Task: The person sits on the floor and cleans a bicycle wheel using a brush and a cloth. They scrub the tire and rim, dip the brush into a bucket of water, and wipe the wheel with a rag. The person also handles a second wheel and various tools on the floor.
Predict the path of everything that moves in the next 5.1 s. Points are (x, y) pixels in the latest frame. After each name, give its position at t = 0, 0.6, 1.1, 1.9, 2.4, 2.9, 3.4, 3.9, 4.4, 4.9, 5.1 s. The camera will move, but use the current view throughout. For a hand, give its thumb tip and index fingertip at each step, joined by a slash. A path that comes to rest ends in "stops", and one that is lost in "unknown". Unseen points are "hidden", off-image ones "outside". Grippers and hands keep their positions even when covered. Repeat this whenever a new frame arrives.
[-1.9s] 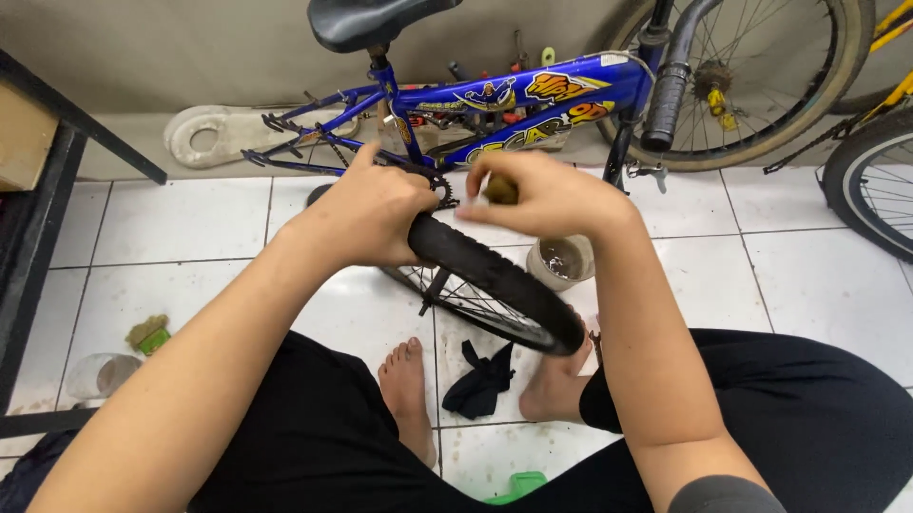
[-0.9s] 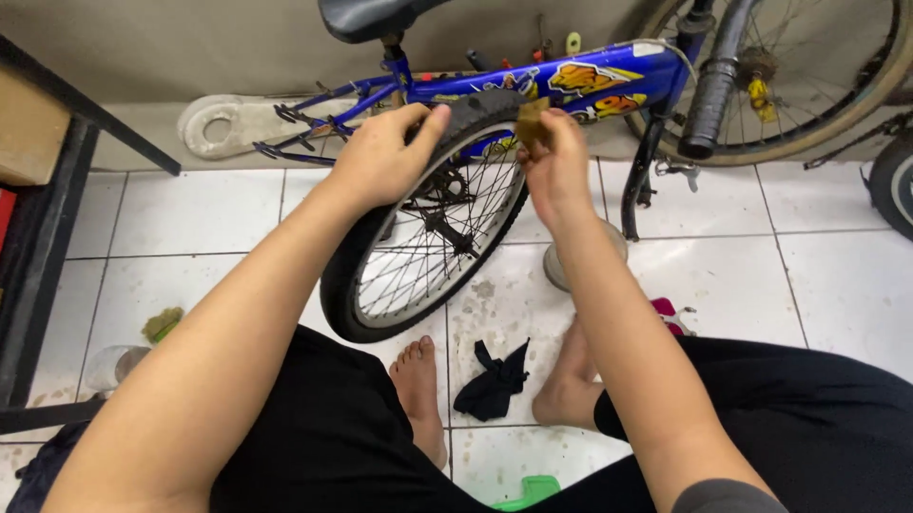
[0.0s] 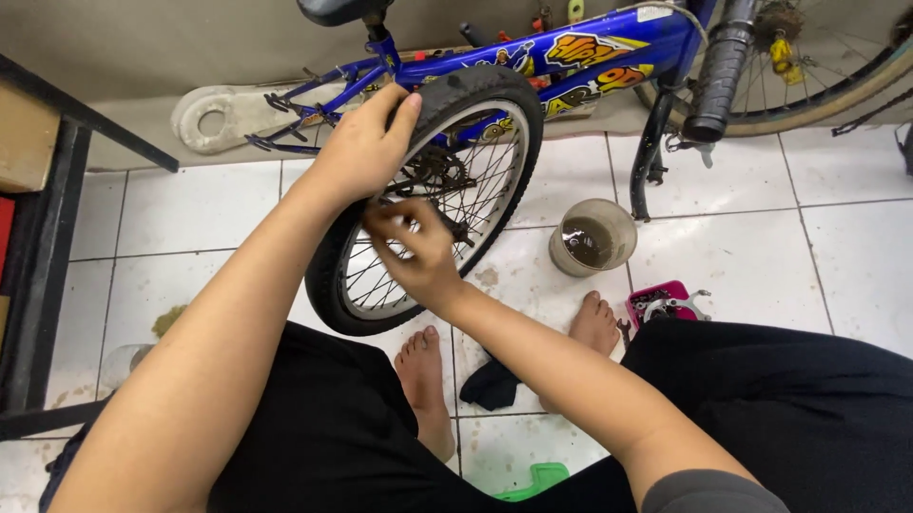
bicycle wheel with black tire and silver rim: (428, 207) (428, 204) (436, 210) (441, 216) (434, 208) (430, 199) (433, 198) (424, 198) (407, 196) stops
small olive-brown scouring pad: (379, 218) (448, 149) (373, 254) (528, 134) (421, 188) (518, 133) (521, 191) (479, 248) (390, 303) (319, 289) (348, 218)
left hand: (410, 103)/(409, 106) (416, 100)/(421, 108) (414, 101)/(421, 112) (443, 123)/(438, 133) (433, 113)/(400, 122) (432, 132)/(395, 123) (422, 129)/(390, 127) (426, 123)/(395, 114) (422, 112)/(389, 104) (411, 110)/(382, 107) (404, 111)/(377, 103)
right hand: (374, 229)/(370, 220) (435, 148)/(434, 145) (372, 261)/(355, 263) (510, 132)/(514, 123) (405, 191)/(405, 193) (515, 129)/(512, 129) (517, 193)/(516, 186) (477, 255)/(475, 248) (388, 306)/(387, 306) (328, 283)/(319, 291) (356, 217)/(345, 216)

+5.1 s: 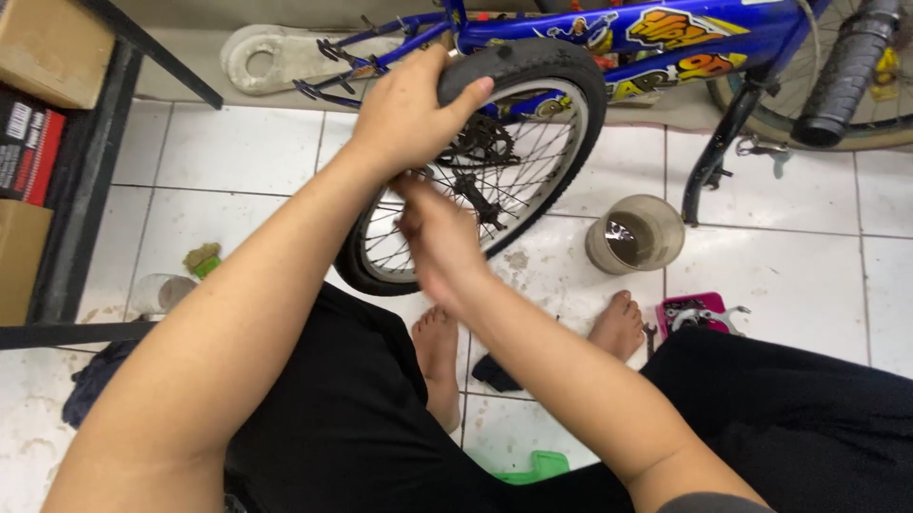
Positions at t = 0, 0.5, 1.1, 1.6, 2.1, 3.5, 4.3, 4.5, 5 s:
bicycle wheel with black tire and silver rim: (469, 177) (467, 168) (472, 179) (477, 179) (484, 176) (501, 177) stops
small olive-brown scouring pad: (404, 185) (528, 226) (480, 254) (481, 258) (475, 254) (473, 250) (474, 241) (477, 251) (476, 249)
left hand: (481, 81)/(451, 69) (470, 73)/(435, 67) (497, 103)/(463, 90) (516, 112)/(484, 94) (525, 116)/(493, 94) (539, 143)/(507, 110) (542, 137)/(511, 104) (532, 129)/(505, 95) (529, 125)/(499, 96)
right hand: (412, 185)/(400, 183) (523, 225)/(523, 224) (487, 271)/(476, 249) (486, 277)/(475, 253) (486, 277)/(472, 250) (489, 282)/(473, 244) (485, 271)/(477, 242) (492, 276)/(481, 243) (484, 260)/(477, 247)

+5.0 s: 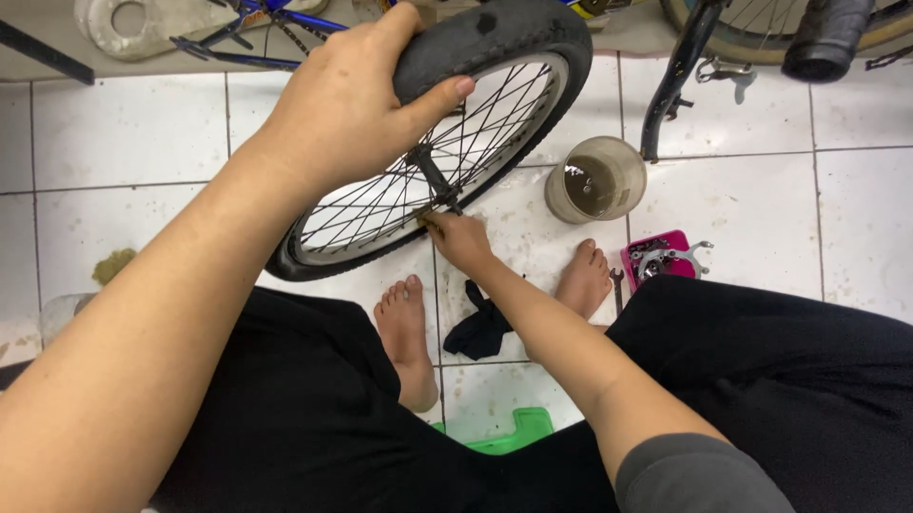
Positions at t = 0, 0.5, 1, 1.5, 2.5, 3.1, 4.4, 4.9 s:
small olive-brown scouring pad: (425, 218) (445, 216) stops
left hand: (462, 83)/(419, 43) (460, 88)/(411, 55) (472, 105)/(421, 71) (470, 101)/(428, 69) (478, 63)/(422, 26) (479, 90)/(434, 33) (485, 92)/(435, 46) (485, 92)/(439, 53)
right hand: (435, 229)/(426, 216) (454, 227)/(447, 212) (449, 226)/(445, 215) (453, 232)/(447, 211) (459, 249)/(445, 209) (455, 239)/(444, 211) (461, 242)/(447, 208) (465, 246)/(448, 209)

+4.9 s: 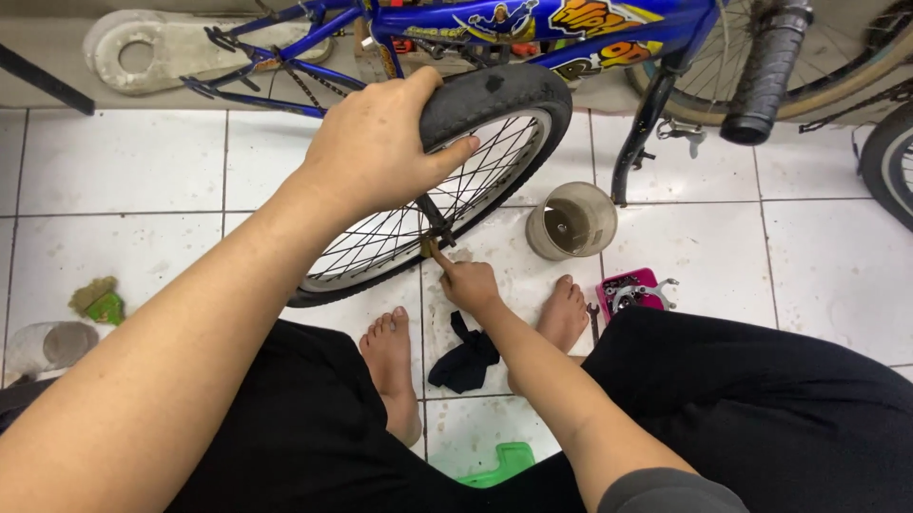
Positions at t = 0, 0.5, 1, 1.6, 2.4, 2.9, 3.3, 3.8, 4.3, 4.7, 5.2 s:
bicycle wheel with black tire and silver rim: (424, 195) (426, 194) (437, 193) (441, 188) (440, 189) (432, 192) (430, 191) (421, 194) (421, 180) (427, 177) (437, 187)
small olive-brown scouring pad: (429, 247) (436, 244) (461, 238) (452, 241) (451, 241) (453, 243) (454, 240) (456, 239) (457, 235) (457, 227) (459, 228)
left hand: (472, 138)/(434, 105) (467, 136)/(432, 102) (473, 143)/(437, 104) (479, 142)/(438, 95) (480, 150)/(440, 98) (470, 147)/(436, 106) (466, 136)/(433, 111) (452, 140)/(430, 105) (455, 125)/(439, 82) (459, 119)/(428, 87) (469, 123)/(433, 101)
right hand: (449, 276)/(434, 241) (443, 259)/(437, 247) (465, 254)/(459, 238) (462, 264)/(451, 236) (453, 257)/(448, 234) (451, 255)/(449, 236) (450, 250)/(455, 239) (461, 254)/(457, 232) (463, 246)/(455, 219) (464, 251)/(460, 227) (471, 254)/(461, 221)

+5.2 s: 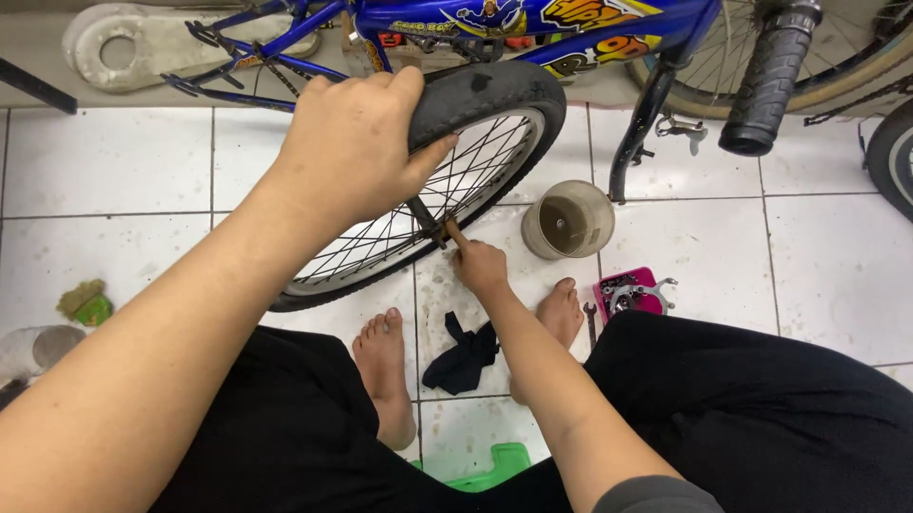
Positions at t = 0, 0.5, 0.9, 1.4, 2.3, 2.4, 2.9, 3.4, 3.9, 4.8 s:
bicycle wheel with black tire and silver rim: (414, 197) (418, 200) (415, 201) (420, 198) (408, 205) (405, 197) (402, 193) (389, 198) (417, 193) (418, 210)
small olive-brown scouring pad: (449, 227) (453, 227) (448, 223) (461, 230) (456, 237) (449, 230) (448, 229) (470, 223) (464, 213) (460, 232)
left hand: (446, 127)/(406, 105) (456, 136)/(410, 109) (463, 151)/(421, 117) (465, 123)/(422, 97) (448, 130)/(397, 92) (451, 139)/(394, 97) (421, 132)/(384, 81) (404, 140)/(354, 94) (440, 135)/(415, 87) (435, 144)/(424, 87)
right hand: (463, 253)/(451, 220) (474, 259)/(455, 225) (467, 257)/(456, 229) (463, 257)/(457, 224) (468, 269)/(455, 232) (467, 267)/(452, 228) (452, 238)/(451, 227) (473, 236)/(471, 221) (468, 239)/(461, 210) (466, 257)/(458, 225)

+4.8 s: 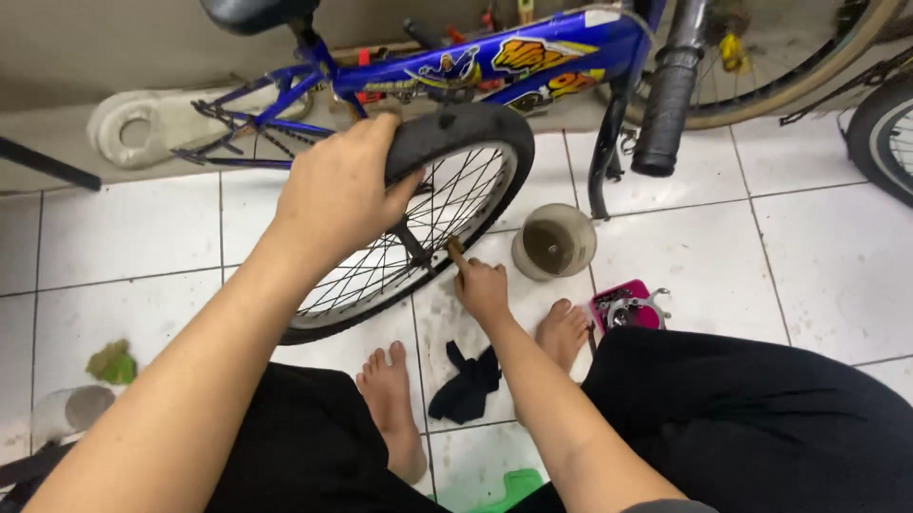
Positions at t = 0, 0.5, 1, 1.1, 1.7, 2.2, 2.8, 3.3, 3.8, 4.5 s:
bicycle wheel with black tire and silver rim: (401, 229) (404, 223) (394, 232) (400, 233) (384, 225) (380, 224) (360, 230) (352, 238) (362, 230) (363, 228)
small olive-brown scouring pad: (455, 248) (453, 233) (453, 233) (456, 235) (465, 230) (464, 228) (441, 270) (408, 275) (401, 288) (393, 281)
left hand: (410, 169)/(394, 121) (433, 176)/(424, 89) (436, 178)/(444, 110) (442, 177)/(449, 112) (406, 144)/(387, 83) (413, 148)/(391, 89) (385, 150)/(385, 108) (402, 183)/(404, 127) (390, 169)/(373, 137) (387, 182)/(367, 148)
right hand: (463, 271)/(452, 241) (457, 261)/(450, 238) (466, 269)/(454, 238) (460, 262)/(455, 240) (469, 263)/(460, 224) (470, 252)/(459, 226) (448, 265)/(436, 267) (406, 287)/(405, 276) (411, 298)/(392, 287) (395, 288)/(386, 282)

